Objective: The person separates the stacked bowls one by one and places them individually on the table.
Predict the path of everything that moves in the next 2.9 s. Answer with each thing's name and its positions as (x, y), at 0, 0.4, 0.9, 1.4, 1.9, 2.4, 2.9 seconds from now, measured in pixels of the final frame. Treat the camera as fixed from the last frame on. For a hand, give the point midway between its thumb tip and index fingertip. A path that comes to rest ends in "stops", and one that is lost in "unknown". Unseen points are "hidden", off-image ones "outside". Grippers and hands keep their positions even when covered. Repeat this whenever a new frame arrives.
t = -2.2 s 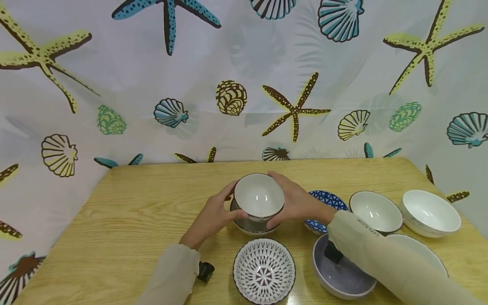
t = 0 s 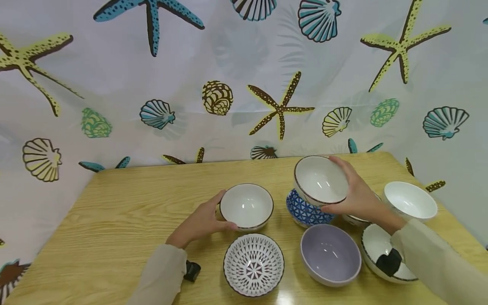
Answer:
white bowl with dark rim: (321, 181) (364, 189) (413, 207) (446, 228) (453, 243) (449, 245) (449, 244)
right hand: (304, 178) (343, 185) (386, 202) (418, 220) (424, 232) (421, 235) (420, 233)

